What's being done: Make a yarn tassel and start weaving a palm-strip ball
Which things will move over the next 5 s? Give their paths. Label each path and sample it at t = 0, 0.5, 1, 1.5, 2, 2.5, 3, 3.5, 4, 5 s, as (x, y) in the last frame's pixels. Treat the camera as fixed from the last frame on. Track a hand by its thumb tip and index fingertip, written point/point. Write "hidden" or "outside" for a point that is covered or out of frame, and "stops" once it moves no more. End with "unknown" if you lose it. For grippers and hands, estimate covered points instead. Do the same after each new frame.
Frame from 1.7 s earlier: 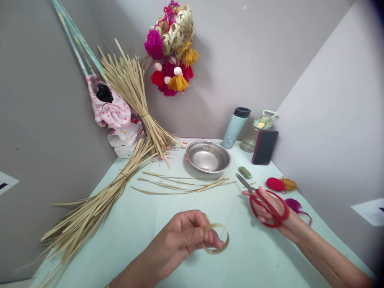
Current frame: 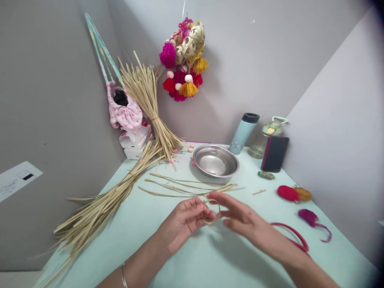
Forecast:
palm-strip ring: (211, 211) (194, 202) (211, 229) (207, 208) (204, 207) (206, 208) (199, 203) (215, 218) (208, 210) (204, 209)
left hand: (204, 205)/(205, 210) (194, 199)/(193, 202) (215, 222)/(212, 228) (203, 208)/(200, 210) (200, 205)/(198, 207) (201, 206)/(199, 211) (198, 206)/(197, 210) (209, 216)/(212, 213) (202, 208)/(202, 212) (204, 209)/(201, 213)
right hand: (225, 216)/(213, 195) (235, 220)/(238, 231) (220, 228)/(217, 235) (222, 212)/(214, 204) (220, 217)/(208, 202) (206, 218)/(201, 218) (208, 232)/(204, 238) (218, 208)/(217, 208) (210, 217)/(201, 217) (212, 239)/(218, 250)

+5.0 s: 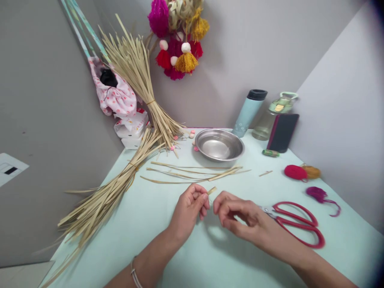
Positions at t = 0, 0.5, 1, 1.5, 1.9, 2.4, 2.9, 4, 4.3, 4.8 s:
palm-strip ring: (211, 193) (213, 194) (221, 199) (230, 206) (213, 196) (207, 191) (242, 231) (210, 195) (215, 203) (226, 203)
left hand: (211, 192)/(207, 197) (211, 193)/(208, 197) (228, 228)/(231, 242) (225, 207)/(226, 213) (209, 195)/(209, 199) (205, 191)/(203, 197) (234, 239)/(240, 250) (207, 191)/(206, 197) (216, 208)/(218, 213) (222, 207)/(221, 210)
right hand: (221, 221)/(228, 232) (214, 209)/(216, 220) (226, 223)/(234, 236) (228, 182)/(232, 189) (222, 199)/(212, 192) (222, 212)/(215, 215) (230, 196)/(242, 212) (223, 214)/(215, 216) (218, 237)/(222, 252) (227, 183)/(229, 191)

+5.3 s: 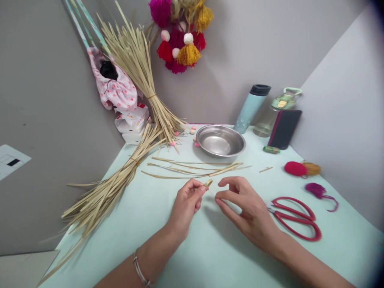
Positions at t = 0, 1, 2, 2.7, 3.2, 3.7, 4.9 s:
palm-strip ring: (208, 186) (212, 187) (213, 193) (208, 190) (214, 192) (227, 214) (220, 205)
left hand: (207, 186)/(205, 192) (207, 187)/(207, 189) (213, 196)/(213, 202) (205, 186)/(205, 190) (209, 188)/(209, 193) (228, 220)/(230, 229) (223, 214)/(221, 219)
right hand: (221, 200)/(216, 203) (245, 170)/(242, 171) (217, 220)/(224, 233) (220, 194)/(213, 193) (219, 205)/(215, 208) (231, 205)/(238, 220) (216, 220)/(222, 236)

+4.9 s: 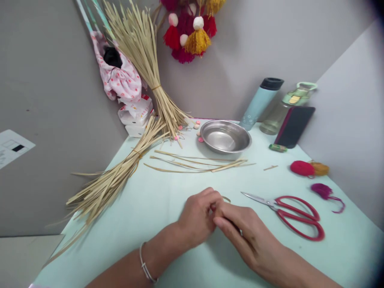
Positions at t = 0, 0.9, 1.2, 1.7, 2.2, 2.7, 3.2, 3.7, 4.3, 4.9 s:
palm-strip ring: (224, 201) (217, 187) (218, 192) (234, 200) (212, 188) (218, 190) (228, 194) (220, 186) (240, 213) (218, 187)
left hand: (226, 209)/(223, 214) (211, 184)/(212, 187) (216, 192)/(217, 197) (228, 198)/(228, 201) (211, 184)/(212, 189) (216, 189)/(215, 193) (223, 193)/(224, 196) (215, 184)/(217, 190) (232, 215)/(236, 218) (214, 184)/(213, 189)
right hand: (219, 215)/(225, 231) (221, 192)/(216, 194) (220, 211)/(222, 224) (229, 181)/(231, 189) (219, 195)/(212, 186) (224, 212)/(213, 214) (224, 188)/(227, 196) (219, 191)/(216, 196) (231, 186)/(238, 199) (226, 191)/(220, 188)

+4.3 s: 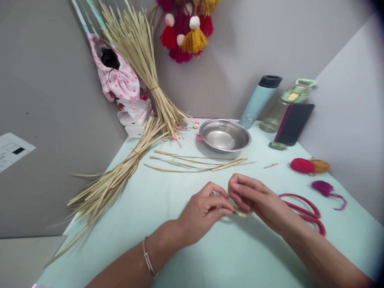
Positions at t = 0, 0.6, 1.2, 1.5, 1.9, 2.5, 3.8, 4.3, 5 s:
palm-strip ring: (239, 211) (217, 186) (221, 184) (220, 185) (220, 185) (222, 183) (217, 181) (216, 180) (249, 221)
left hand: (232, 214)/(236, 216) (213, 183)/(213, 187) (213, 184)/(212, 193) (209, 184)/(206, 192) (205, 177)/(201, 185) (219, 187)/(219, 191) (211, 181)/(213, 185) (212, 181)/(214, 186) (242, 226)/(245, 232)
right hand: (229, 184)/(237, 197) (225, 190)/(219, 187) (222, 189)/(221, 197) (222, 191)/(222, 200) (224, 190)/(223, 196) (223, 190)/(221, 195) (228, 181)/(228, 189) (218, 190)/(214, 196) (228, 186)/(237, 200)

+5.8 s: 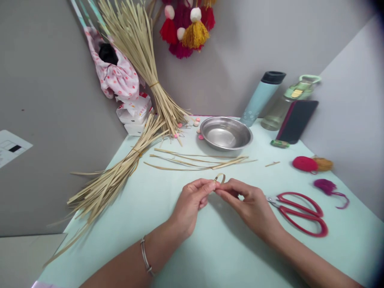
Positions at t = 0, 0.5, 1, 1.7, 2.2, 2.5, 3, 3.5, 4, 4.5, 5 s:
palm-strip ring: (220, 181) (221, 195) (244, 202) (219, 180) (229, 198) (225, 186) (220, 182) (213, 178) (222, 190) (236, 201) (233, 212)
left hand: (217, 183)/(219, 188) (223, 194)/(224, 200) (236, 205)/(237, 209) (214, 181)/(217, 187) (225, 205)/(229, 208) (219, 186)/(222, 190) (216, 183)/(221, 187) (211, 180)/(211, 186) (225, 200)/(228, 195) (227, 200)/(227, 199) (229, 208)/(228, 211)
right hand: (218, 190)/(217, 194) (227, 208)/(226, 220) (228, 184)/(233, 191) (219, 187)/(217, 193) (226, 190)/(228, 199) (226, 182)/(227, 190) (213, 188)/(212, 191) (222, 192)/(217, 193) (228, 182)/(229, 188) (234, 187)/(241, 196) (229, 195)/(232, 205)

